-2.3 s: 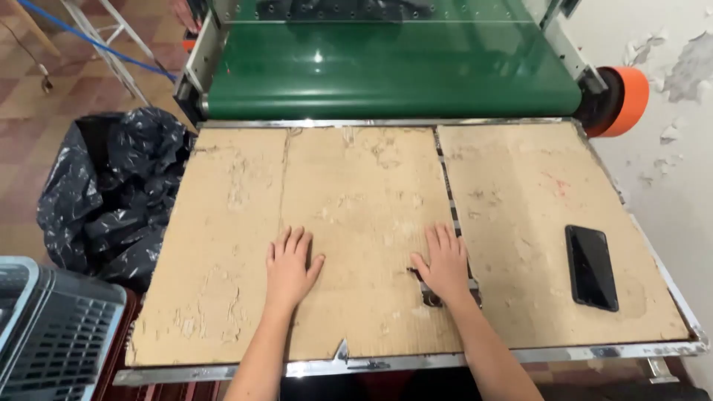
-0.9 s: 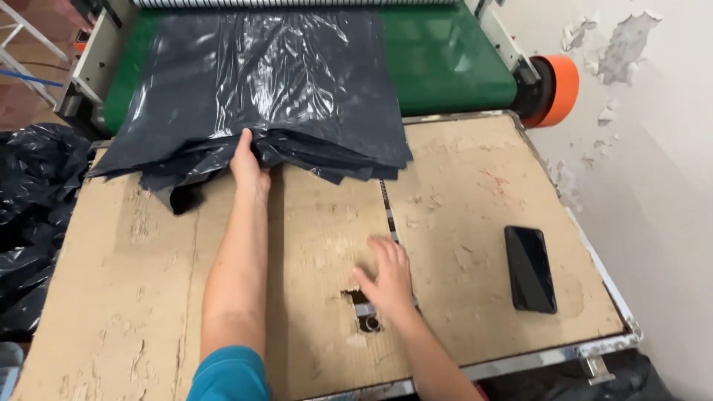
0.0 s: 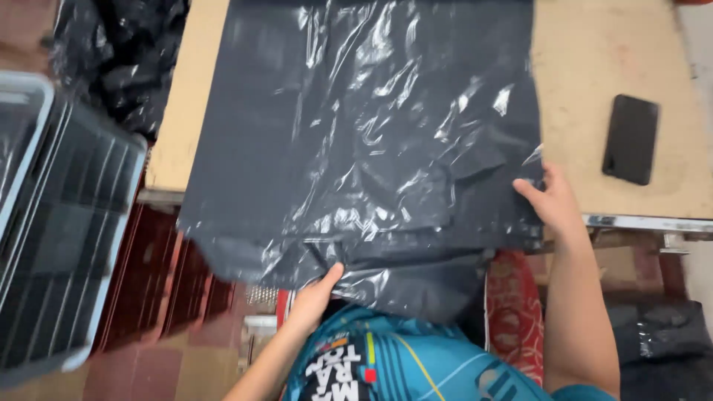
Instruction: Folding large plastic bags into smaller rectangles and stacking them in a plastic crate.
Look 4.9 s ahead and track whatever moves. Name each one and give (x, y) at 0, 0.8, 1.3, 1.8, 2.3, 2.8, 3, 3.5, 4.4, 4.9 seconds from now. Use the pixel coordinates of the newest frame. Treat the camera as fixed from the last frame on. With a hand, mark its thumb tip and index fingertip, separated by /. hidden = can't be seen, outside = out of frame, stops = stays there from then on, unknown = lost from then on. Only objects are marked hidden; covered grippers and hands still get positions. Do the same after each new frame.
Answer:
bunch of black plastic bags: (365, 139) (364, 188) (385, 165) (454, 209) outside outside outside (416, 48) (389, 84) (397, 53)
left hand: (342, 266)/(336, 280) (227, 286)/(217, 267) (242, 201)/(243, 205) (91, 301)/(93, 281) outside (223, 88)/(216, 94) (215, 98)/(212, 104) (215, 193)/(208, 202) (367, 46)/(362, 36) outside
right hand: (517, 181)/(529, 164) (565, 204)/(575, 194) (526, 206)/(544, 189) outside/(708, 350) outside (537, 90)/(551, 105) (524, 106)/(538, 122) (555, 206)/(570, 212) outside outside

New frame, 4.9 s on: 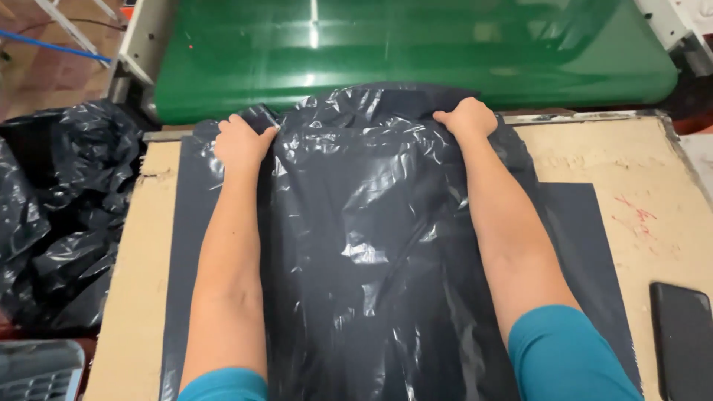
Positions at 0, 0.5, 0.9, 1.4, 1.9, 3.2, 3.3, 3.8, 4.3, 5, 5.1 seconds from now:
bunch of black plastic bags: (373, 251) (377, 252) (375, 229) (366, 241) (376, 258) (397, 366) (395, 367) (381, 315) (387, 333) (390, 328) (386, 332)
left hand: (272, 128)/(239, 128) (270, 121)/(264, 125) (234, 68)/(235, 70) (321, 167)/(308, 147) (332, 245)/(326, 212) (231, 250)/(238, 231) (231, 244)/(232, 230) (158, 235)/(154, 222) outside/(205, 386) (198, 395)/outside outside/(199, 400)
right hand: (435, 116)/(463, 117) (440, 116)/(468, 116) (471, 78)/(498, 74) (475, 128)/(509, 114) (485, 166)/(505, 152) (478, 239)/(465, 221) (488, 232)/(478, 210) (530, 194)/(529, 183) (516, 359)/(507, 337) (519, 354)/(517, 365) (513, 376)/(514, 368)

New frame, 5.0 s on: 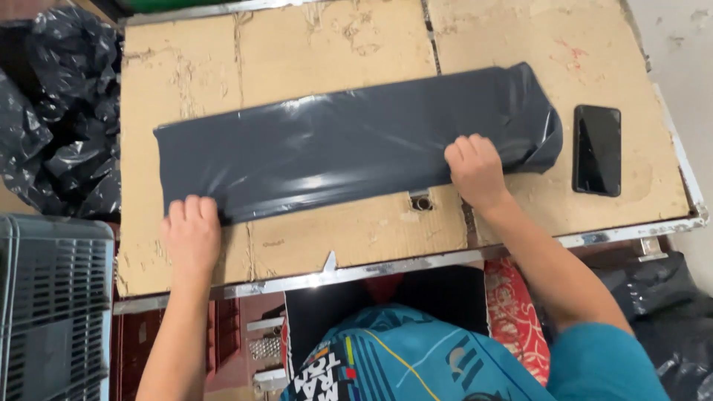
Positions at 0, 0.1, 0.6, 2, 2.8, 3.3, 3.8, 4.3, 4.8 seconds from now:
bunch of black plastic bags: (354, 145) (352, 152) (363, 154) (400, 161) (407, 170) (387, 171) (401, 169) (396, 173) (404, 179)
left hand: (209, 213)/(206, 218) (223, 233)/(210, 216) (348, 153)/(339, 119) (308, 196)/(305, 208) (293, 156)/(311, 180) (355, 112)/(350, 106) (383, 112)/(372, 105) (346, 137)/(352, 129) (387, 104)/(380, 97)
right hand: (457, 153)/(457, 164) (456, 179)/(455, 170) (327, 141)/(331, 114) (423, 208)/(400, 216) (450, 102)/(468, 84) (431, 161)/(434, 162) (474, 98)/(475, 89) (406, 91)/(407, 85) (468, 130)/(464, 137)

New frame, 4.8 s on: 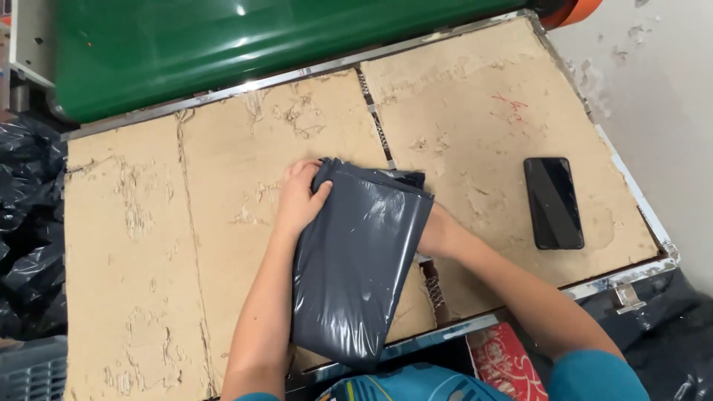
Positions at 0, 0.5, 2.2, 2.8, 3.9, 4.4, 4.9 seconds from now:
bunch of black plastic bags: (356, 258) (351, 257) outside outside hidden hidden outside
bunch of black plastic bags: hidden hidden outside outside outside (242, 41) (281, 189)
left hand: (330, 183)/(322, 176) (323, 186)/(304, 181) outside outside (198, 117)/(216, 115) (161, 93)/(178, 94) outside
right hand: (414, 201)/(411, 207) (353, 243)/(350, 197) (281, 259)/(278, 237) (279, 256)/(276, 238) (369, 234)/(367, 227) (392, 197)/(385, 188) (438, 230)/(437, 209)

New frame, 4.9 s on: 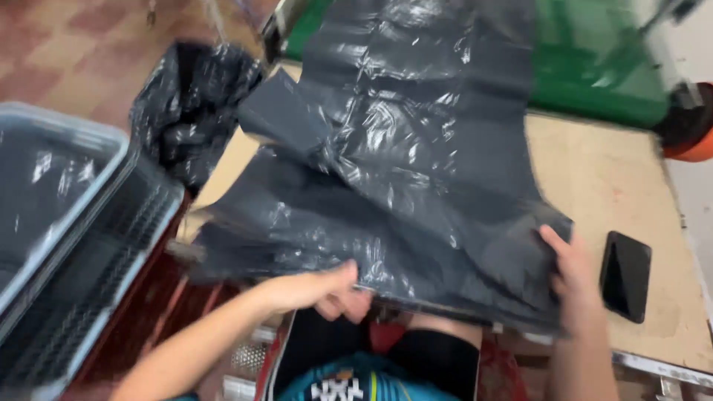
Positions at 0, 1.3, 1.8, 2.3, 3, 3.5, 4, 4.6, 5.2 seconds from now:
bunch of black plastic bags: (396, 167) (399, 199) (388, 223) (392, 188) (400, 137) (382, 204) (379, 216) (375, 205) (380, 251)
left hand: (350, 263)/(353, 289) (218, 260)/(217, 271) (147, 310)/(142, 317) (201, 146)/(193, 119) (256, 171)/(249, 186) (219, 246)/(212, 251) (386, 163)/(384, 140) (384, 157)/(379, 137) (252, 85)/(283, 112)
right hand: (542, 223)/(544, 214) (555, 326)/(560, 331) outside (664, 236)/(652, 220) (540, 225)/(542, 234) (536, 317)/(546, 320) (422, 170)/(422, 157) (505, 121)/(516, 114) (530, 183)/(523, 181)

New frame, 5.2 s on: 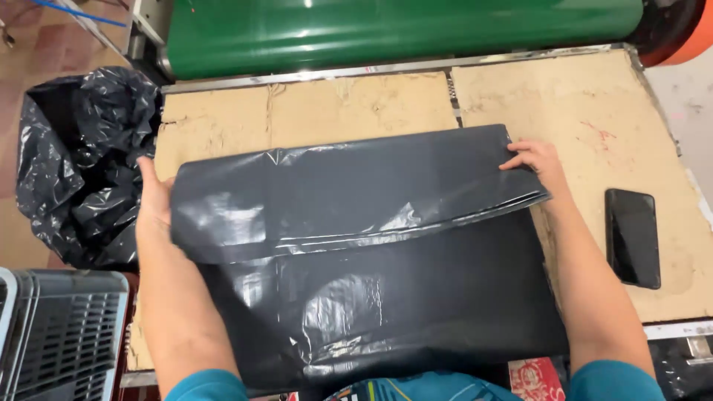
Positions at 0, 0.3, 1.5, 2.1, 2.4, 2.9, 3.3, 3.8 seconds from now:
bunch of black plastic bags: (368, 256) (378, 260) (358, 243) (365, 245) (364, 243) (363, 254) (388, 262) (414, 243)
left hand: (140, 156)/(196, 169) (217, 160)/(209, 147) (221, 316)/(230, 313) (358, 231)/(341, 198) (279, 240)/(245, 212) (264, 355)/(253, 358) (310, 248)/(337, 275) (328, 252)/(325, 258)
right hand: (509, 165)/(502, 165) (498, 150)/(480, 140) (510, 262)/(504, 268) (344, 226)/(356, 189) (439, 197)/(457, 163) (325, 349)/(320, 301) (412, 310)/(394, 301) (429, 314)/(423, 304)

